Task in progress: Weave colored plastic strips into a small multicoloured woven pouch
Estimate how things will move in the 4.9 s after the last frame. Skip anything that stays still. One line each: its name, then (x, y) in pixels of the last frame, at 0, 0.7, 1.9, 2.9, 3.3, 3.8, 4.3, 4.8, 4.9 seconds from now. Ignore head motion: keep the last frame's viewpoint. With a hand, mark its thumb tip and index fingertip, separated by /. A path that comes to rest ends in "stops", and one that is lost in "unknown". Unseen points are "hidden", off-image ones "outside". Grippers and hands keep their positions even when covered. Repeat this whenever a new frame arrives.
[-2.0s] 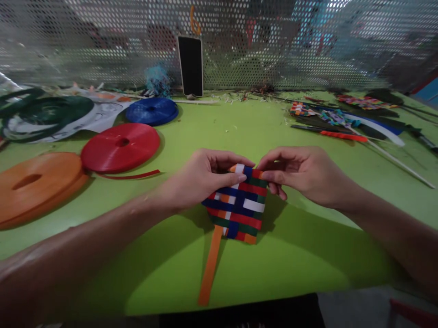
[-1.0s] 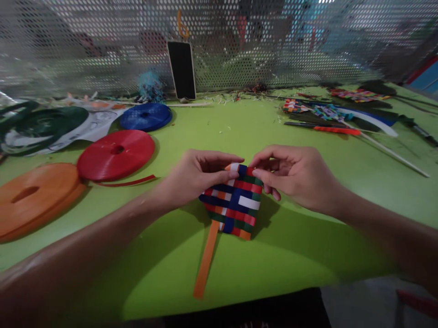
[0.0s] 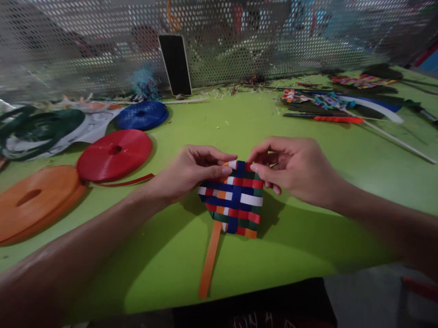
multicoloured woven pouch with orange strip tail: (234, 199) (242, 206) (239, 199) (235, 197) (233, 193) (234, 193) (234, 194) (234, 199) (232, 201)
left hand: (236, 170)/(235, 162) (249, 181)/(243, 168) (243, 179)/(240, 166) (234, 174)/(233, 162) (238, 165)/(235, 160) (237, 164)/(237, 160) (237, 163)/(234, 161) (231, 167)/(232, 165) (227, 169)/(230, 168)
right hand: (247, 170)/(249, 166) (243, 174)/(246, 174) (244, 172)/(242, 170) (251, 169)/(250, 175) (250, 168)/(254, 175) (250, 170)/(253, 175) (252, 169)/(251, 176) (251, 171)/(253, 186) (250, 175)/(251, 190)

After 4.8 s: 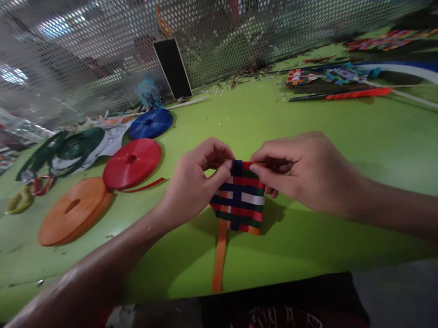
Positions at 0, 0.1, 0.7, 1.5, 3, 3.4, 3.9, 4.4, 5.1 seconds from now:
multicoloured woven pouch with orange strip tail: (237, 196) (236, 199) (239, 208) (235, 214) (239, 209) (238, 198) (246, 173) (221, 134) (223, 131)
left hand: (232, 164)/(232, 162) (229, 167)/(231, 165) (237, 173)/(246, 168) (227, 178)/(243, 171) (236, 177)/(239, 179) (232, 171)/(235, 169) (249, 176)/(248, 162) (222, 134)/(221, 133) (206, 132)/(206, 126)

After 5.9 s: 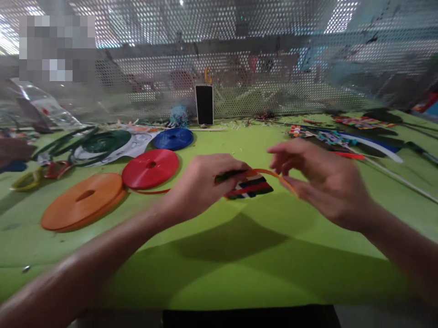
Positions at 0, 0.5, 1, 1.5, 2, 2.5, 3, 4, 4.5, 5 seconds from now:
multicoloured woven pouch with orange strip tail: (246, 185) (230, 216) (231, 218) (231, 211) (229, 211) (229, 211) (228, 211) (233, 224) stops
left hand: (243, 178)/(251, 174) (244, 198)/(250, 195) (235, 199)/(249, 195) (218, 222)/(214, 200) (211, 232)/(212, 211) (210, 229)/(212, 213) (208, 233)/(215, 210) (239, 209)/(243, 200) (238, 213)/(247, 203) (241, 214)/(247, 205)
right hand: (281, 176)/(271, 159) (256, 199)/(247, 192) (254, 204)/(244, 200) (253, 198)/(249, 198) (251, 198)/(246, 200) (258, 202)/(245, 205) (258, 209)/(245, 207) (268, 213)/(248, 210) (266, 219)/(249, 219) (275, 215)/(251, 219)

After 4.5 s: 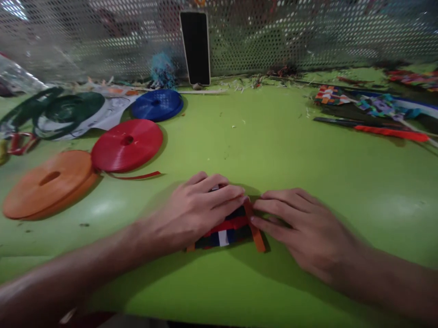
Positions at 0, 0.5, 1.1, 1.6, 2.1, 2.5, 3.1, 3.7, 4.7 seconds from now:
multicoloured woven pouch with orange strip tail: (224, 226) (224, 223) (228, 219) (232, 219) (231, 213) (224, 209) (228, 205) (231, 193) (226, 195)
left hand: (233, 210)/(246, 198) (237, 211)/(246, 199) (233, 210)/(240, 200) (233, 214)/(242, 204) (229, 226)/(242, 214) (229, 253)/(236, 224) (187, 222)/(185, 194) (227, 227)/(192, 171) (248, 235)/(231, 199)
right hand: (269, 222)/(248, 218) (282, 216)/(250, 217) (268, 194)/(242, 199) (273, 195)/(241, 192) (270, 198)/(245, 196) unknown

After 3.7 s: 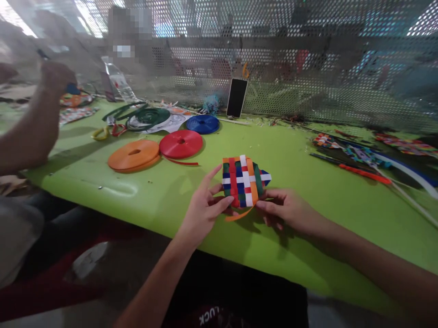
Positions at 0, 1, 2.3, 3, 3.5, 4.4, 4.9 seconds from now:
multicoloured woven pouch with orange strip tail: (242, 181) (240, 180) (244, 178) (250, 177) (243, 177) (234, 179) (234, 184)
left hand: (238, 196)/(221, 166) (248, 203)/(241, 185) (254, 205)/(248, 201) (247, 200)/(248, 199) (245, 198)/(245, 195) (256, 196)/(249, 186) (253, 201)/(246, 193)
right hand: (253, 203)/(257, 210) (261, 197)/(278, 206) (256, 211)/(257, 213) (255, 207)/(252, 195) (257, 207)/(256, 196) (257, 224)/(251, 214) (254, 222)/(256, 229)

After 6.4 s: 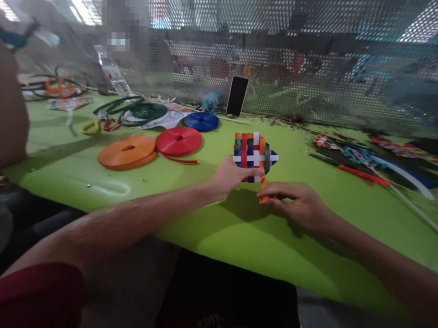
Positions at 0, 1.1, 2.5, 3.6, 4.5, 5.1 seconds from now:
multicoloured woven pouch with orange strip tail: (253, 157) (257, 167) (263, 168) stops
left hand: (267, 172)/(261, 163) (268, 183)/(264, 175) (264, 180)/(264, 174) (266, 178)/(263, 174) (268, 176)/(266, 173) (269, 174)/(266, 171)
right hand: (264, 200)/(258, 201) (262, 191)/(267, 201) (268, 190)/(266, 193) (267, 189)/(267, 193) (267, 185)/(272, 188) (268, 182)/(270, 188)

